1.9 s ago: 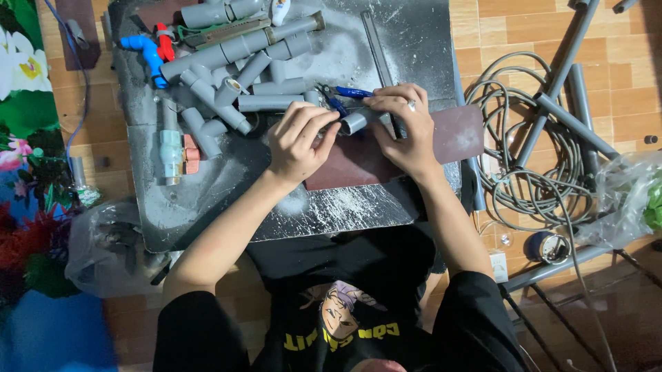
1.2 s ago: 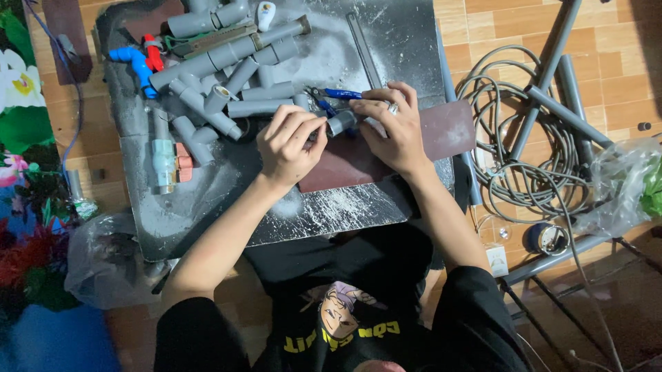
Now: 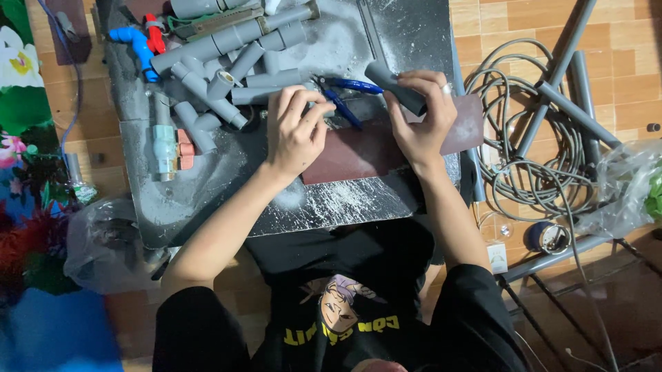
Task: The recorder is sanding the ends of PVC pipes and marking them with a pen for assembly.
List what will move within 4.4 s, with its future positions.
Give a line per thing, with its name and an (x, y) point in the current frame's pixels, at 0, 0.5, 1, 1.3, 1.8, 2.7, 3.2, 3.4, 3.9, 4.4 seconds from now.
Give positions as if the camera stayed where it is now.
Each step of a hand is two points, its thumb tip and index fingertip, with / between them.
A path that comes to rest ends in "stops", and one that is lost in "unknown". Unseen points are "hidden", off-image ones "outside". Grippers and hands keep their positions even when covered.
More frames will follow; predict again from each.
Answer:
short gray PVC pipe: (396, 88) (404, 86) (400, 93) (394, 97) (372, 106) (354, 96) (352, 101) (354, 97) (354, 98) (385, 98)
left hand: (322, 113)/(327, 109) (330, 119)/(332, 116) (333, 118)/(335, 115) (336, 118)/(335, 116) (330, 117)/(331, 104) (327, 107)/(322, 87) (339, 112)/(332, 91) (338, 113)/(331, 92) (338, 111)/(330, 91) (341, 123)/(332, 102)
right hand: (387, 93)/(403, 81) (395, 90)/(437, 58) (385, 96)/(414, 66) (381, 99)/(401, 69) (365, 117)/(367, 96) (390, 103)/(392, 80) (397, 93)/(389, 79) (457, 71)/(453, 57) (408, 86)/(429, 57) (380, 97)/(379, 86)

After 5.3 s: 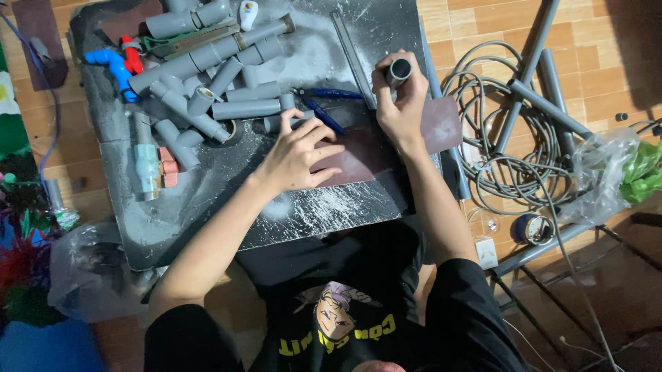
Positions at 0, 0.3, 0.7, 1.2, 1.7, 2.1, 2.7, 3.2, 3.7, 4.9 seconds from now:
short gray PVC pipe: (397, 75) (397, 77) (387, 85) (379, 88) (386, 82) (394, 80) (392, 120) (390, 132) (388, 144) (386, 146)
left hand: (339, 172)/(339, 152) (338, 171)/(340, 151) (338, 168)/(337, 149) (339, 171)/(338, 148) (340, 180)/(337, 146) (341, 184)/(341, 145) (348, 172)/(348, 139) (350, 172)/(345, 130) stops
right hand: (377, 70)/(382, 68) (375, 71)/(380, 71) (370, 79)/(372, 76) (360, 78)/(367, 83) (363, 82)/(375, 82) (382, 67)/(380, 88) (395, 99)/(396, 124) (363, 119)/(374, 141) (367, 129)/(376, 151) (364, 135)/(373, 149)

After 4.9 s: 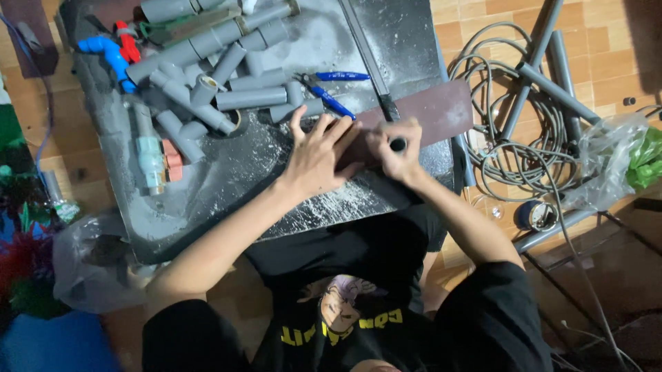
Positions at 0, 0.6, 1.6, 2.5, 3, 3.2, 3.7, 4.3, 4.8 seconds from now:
short gray PVC pipe: (397, 145) (397, 134) (385, 144) (384, 147) (397, 141) (391, 154) (385, 138) (389, 130) (397, 148)
right hand: (374, 133)/(384, 147) (372, 123)/(382, 137) (360, 137)/(375, 147) (361, 135)/(371, 151) (375, 129)/(384, 147) (366, 148)/(370, 156) (365, 133)/(378, 142) (364, 123)/(373, 133) (374, 140)/(379, 154)

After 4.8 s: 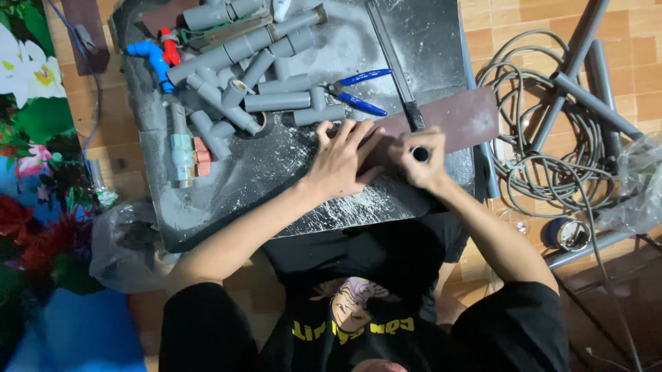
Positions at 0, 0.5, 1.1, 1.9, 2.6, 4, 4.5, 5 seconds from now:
short gray PVC pipe: (420, 154) (406, 153) (411, 150) (433, 148) (451, 108) (427, 114) (432, 127) (406, 151)
left hand: (378, 172)/(379, 128) (381, 177)/(378, 136) (382, 176)/(380, 138) (380, 175)/(380, 130) (361, 135)/(371, 115) (382, 149)/(384, 122) (386, 182)/(380, 139) (381, 181)/(376, 134)
right hand: (397, 145)/(401, 159) (381, 146)/(397, 157) (386, 141)/(409, 154) (409, 140)/(420, 141) (484, 107)/(484, 85) (456, 105)/(452, 98) (431, 118)/(434, 112) (385, 140)/(393, 155)

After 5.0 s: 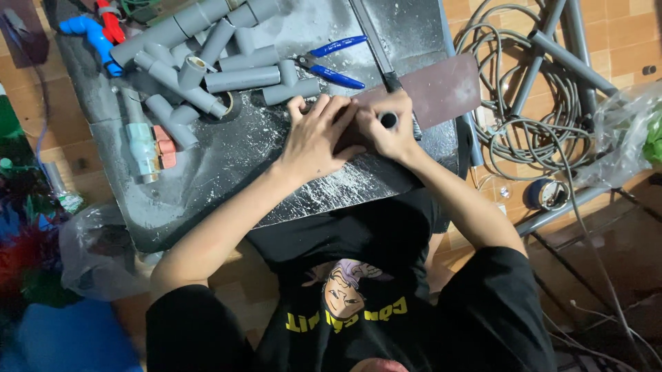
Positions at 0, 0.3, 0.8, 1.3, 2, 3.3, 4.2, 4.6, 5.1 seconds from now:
short gray PVC pipe: (388, 121) (388, 127) (387, 111) (397, 113) (392, 107) (387, 115) (388, 109) (388, 131) (408, 119)
right hand: (364, 110)/(374, 126) (369, 115)/(377, 125) (367, 112)/(380, 121) (371, 113)/(380, 118) (369, 114)/(379, 122) (364, 117)/(371, 125) (365, 112)/(371, 119) (366, 128)/(374, 132) (389, 121)/(391, 130)

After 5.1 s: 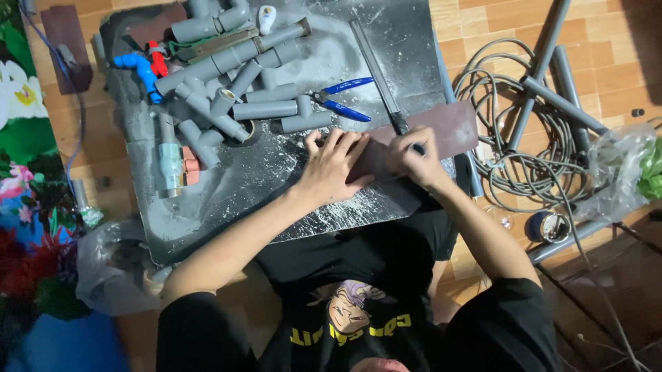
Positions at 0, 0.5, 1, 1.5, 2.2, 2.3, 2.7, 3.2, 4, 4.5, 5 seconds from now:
short gray PVC pipe: (414, 152) (467, 72) (452, 68) (408, 102) (382, 118) (382, 118) (378, 116) (374, 115) (374, 114) (375, 122) (384, 115)
left hand: (372, 185)/(365, 138) (377, 192)/(368, 137) (371, 182)/(362, 137) (342, 137)/(352, 131) (338, 139)/(341, 125) (339, 139)/(341, 123) (338, 141)/(341, 118) (339, 141)/(338, 116) (339, 141)/(338, 113) (340, 143)/(340, 120) (344, 146)/(345, 125)
right hand: (397, 153)/(398, 161) (495, 58)/(487, 53) (462, 70)/(453, 57) (407, 110)/(423, 79) (382, 132)/(400, 117) (381, 132)/(399, 118) (379, 130)/(396, 125) (375, 125)/(388, 130) (378, 128)/(392, 135) (372, 134)/(395, 133) (385, 125)/(410, 124)

